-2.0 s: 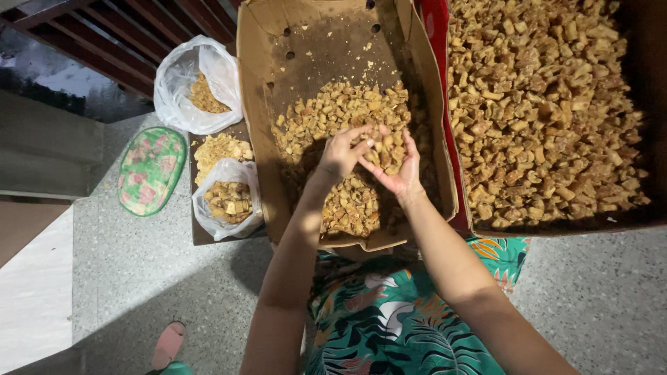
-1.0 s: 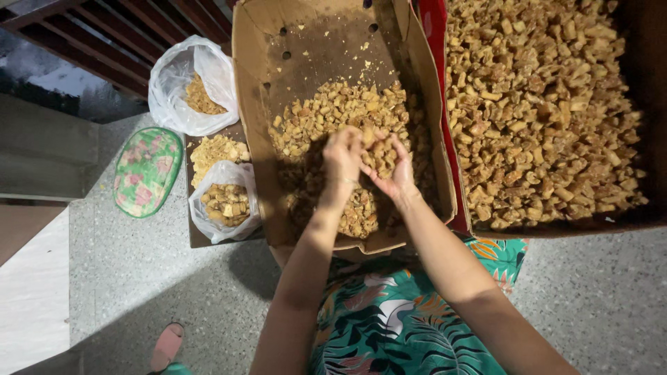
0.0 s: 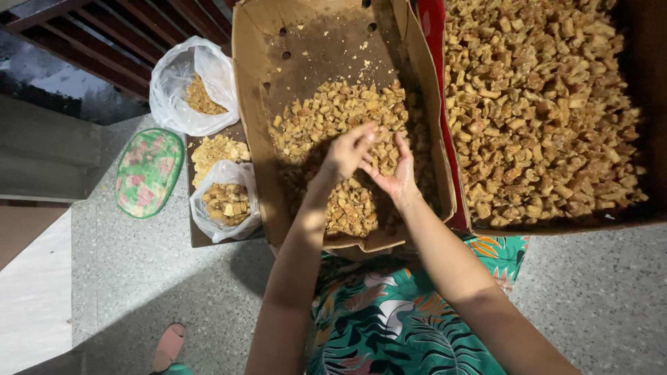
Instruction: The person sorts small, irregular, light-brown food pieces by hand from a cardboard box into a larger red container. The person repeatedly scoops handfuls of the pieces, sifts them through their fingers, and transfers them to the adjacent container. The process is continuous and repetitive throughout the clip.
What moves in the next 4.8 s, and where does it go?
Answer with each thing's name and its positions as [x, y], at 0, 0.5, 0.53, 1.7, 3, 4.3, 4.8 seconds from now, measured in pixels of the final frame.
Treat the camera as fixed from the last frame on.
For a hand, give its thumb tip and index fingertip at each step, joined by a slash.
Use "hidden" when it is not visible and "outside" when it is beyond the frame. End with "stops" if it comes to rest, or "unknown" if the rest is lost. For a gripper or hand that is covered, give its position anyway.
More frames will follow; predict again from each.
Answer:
handful of light-brown food pieces: [382, 154] [564, 71] [564, 71] hidden hidden hidden hidden
handful of light-brown food pieces: hidden hidden hidden [389, 154] [384, 150] [383, 149] [403, 142]
left hand: [370, 135]/[375, 125] [364, 186]/[338, 148] [370, 189]/[343, 148] [359, 125]/[348, 103] [351, 136]/[346, 120] [366, 123]/[368, 117] [377, 198]/[372, 170]
right hand: [399, 131]/[373, 128] [556, 50]/[566, 41] [556, 52]/[581, 37] [408, 129]/[382, 122] [401, 126]/[380, 120] [406, 128]/[381, 122] [428, 129]/[407, 114]

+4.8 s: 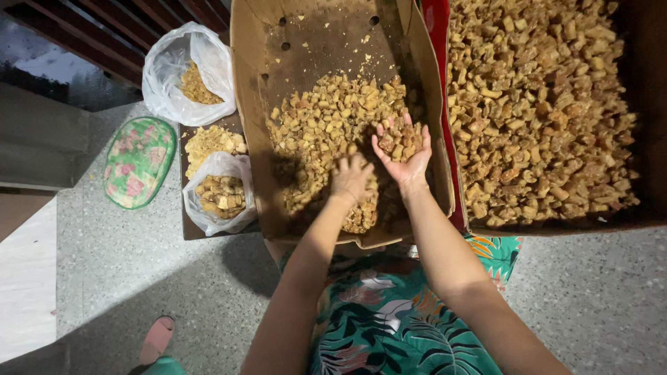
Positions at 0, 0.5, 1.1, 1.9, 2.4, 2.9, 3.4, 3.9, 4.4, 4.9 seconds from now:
handful of light-brown food pieces: [400, 140] [394, 141] [506, 71] hidden hidden hidden hidden hidden hidden hidden
handful of light-brown food pieces: hidden hidden hidden hidden [367, 145] [383, 154] [393, 148] [393, 151] [386, 153] [385, 153]
left hand: [373, 195]/[369, 167] [363, 180]/[363, 171] [331, 139]/[335, 137] [351, 202]/[335, 168] [342, 143]/[342, 134] [382, 127]/[383, 128] [375, 195]/[365, 168] [355, 160]/[357, 156] [393, 130]/[389, 127] [371, 146]/[380, 128]
right hand: [426, 127]/[406, 112] [417, 124]/[397, 113] [532, 43]/[510, 52] [399, 178]/[386, 149] [383, 134]/[368, 123] [406, 130]/[369, 129] [416, 130]/[393, 116] [415, 128]/[394, 119] [403, 129]/[376, 126] [404, 130]/[378, 123]

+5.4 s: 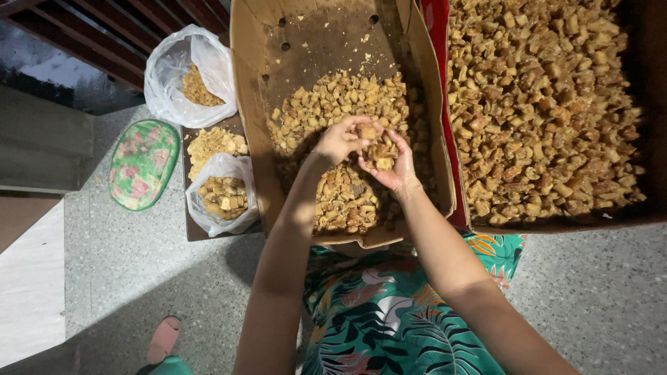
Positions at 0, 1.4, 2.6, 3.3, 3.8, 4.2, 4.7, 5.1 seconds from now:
handful of light-brown food pieces: hidden hidden [381, 149] [393, 138] [390, 140] [388, 145] [391, 136] [550, 33]
left hand: [365, 141]/[368, 124] [313, 153]/[310, 141] [388, 123]/[387, 130] [373, 183]/[360, 149] [359, 124]/[359, 116] [399, 126]/[396, 115] [319, 124]/[324, 127] [289, 146]/[291, 151]
right hand: [391, 130]/[373, 125] outside [404, 121]/[372, 120] [412, 125]/[399, 114] [407, 122]/[386, 114] [409, 118]/[377, 115] [415, 113]/[389, 107] [600, 1]/outside

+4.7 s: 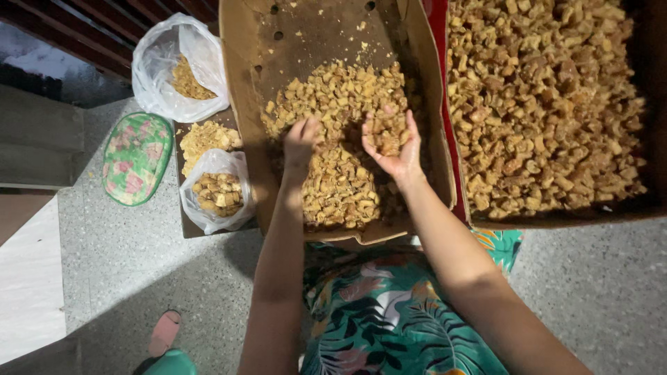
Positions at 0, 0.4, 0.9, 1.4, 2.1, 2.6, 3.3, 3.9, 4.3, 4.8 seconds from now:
handful of light-brown food pieces: [389, 132] [555, 22] hidden hidden hidden hidden hidden hidden hidden hidden
handful of light-brown food pieces: hidden hidden hidden hidden [355, 116] [380, 138] [375, 142] stops
left hand: [313, 120]/[319, 122] [283, 143]/[285, 148] [314, 127]/[283, 83] [333, 124]/[320, 86] [342, 101]/[345, 92] [351, 115]/[349, 109] [362, 121]/[362, 116] [357, 120]/[361, 115] [376, 117]/[378, 125] [372, 101]/[381, 100]
right hand: [413, 109]/[386, 102] outside [388, 71]/[388, 35] [349, 114]/[343, 77] [388, 92]/[351, 98] [401, 114]/[371, 112] [391, 119]/[363, 112] [395, 119]/[367, 111] stops

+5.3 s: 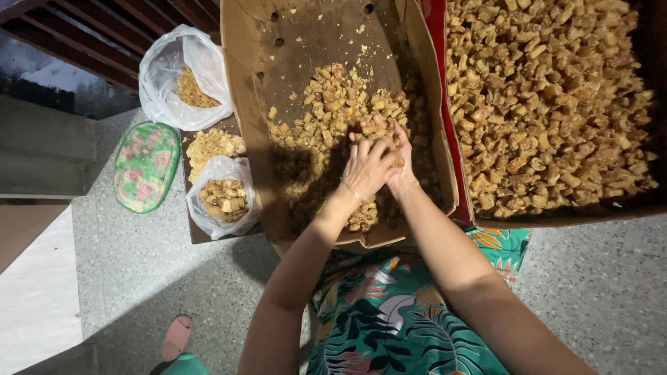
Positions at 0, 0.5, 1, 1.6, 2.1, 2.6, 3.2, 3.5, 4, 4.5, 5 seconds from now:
handful of light-brown food pieces: [382, 141] [384, 140] [437, 98] hidden hidden hidden hidden hidden hidden hidden hidden
handful of light-brown food pieces: hidden hidden hidden hidden hidden [376, 120] [374, 142] [377, 143] [403, 134] [392, 138] [383, 140]
left hand: [397, 170]/[397, 159] [400, 156]/[400, 144] [329, 128]/[325, 106] [358, 134]/[345, 106] [354, 145]/[349, 120] [328, 117]/[330, 115] [365, 106]/[377, 109] [367, 113]/[381, 112] [367, 152]/[356, 119] [344, 131]/[347, 128] [365, 110]/[373, 107]
right hand: [396, 122]/[376, 116] [395, 125]/[372, 119] [470, 70]/[438, 75] [504, 63]/[511, 43] [370, 150]/[369, 117] [389, 104]/[372, 103] [407, 119]/[366, 119] [399, 118]/[368, 114] [424, 118]/[413, 110] [419, 116]/[397, 106] [407, 117]/[381, 114]

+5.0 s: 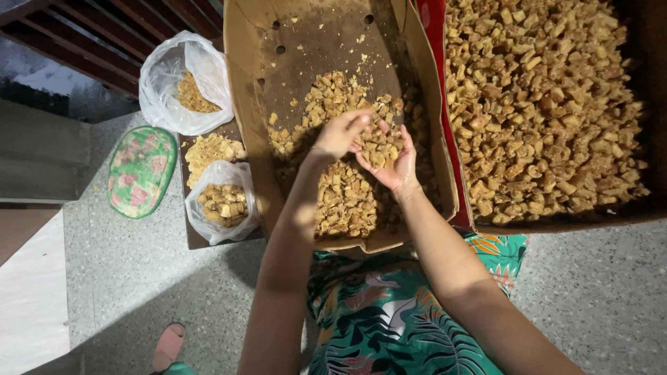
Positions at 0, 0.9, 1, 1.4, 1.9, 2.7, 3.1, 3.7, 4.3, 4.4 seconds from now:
handful of light-brown food pieces: hidden hidden hidden hidden [346, 153] [374, 156] [373, 156] [412, 132] hidden hidden
left hand: [364, 118]/[372, 115] [328, 163]/[319, 136] [319, 178]/[309, 140] [329, 179]/[324, 140] [349, 163]/[343, 138] [377, 131]/[384, 132] [369, 131]/[371, 118] [322, 145]/[323, 143] [287, 141]/[288, 144] [285, 137]/[286, 137]
right hand: [405, 125]/[379, 122] [561, 96]/[591, 64] [465, 129]/[469, 103] [385, 174]/[367, 137] [354, 158]/[344, 140] [390, 129]/[362, 130] [386, 133]/[363, 130] [434, 103]/[416, 113] [476, 114]/[471, 76] [423, 127]/[414, 86]

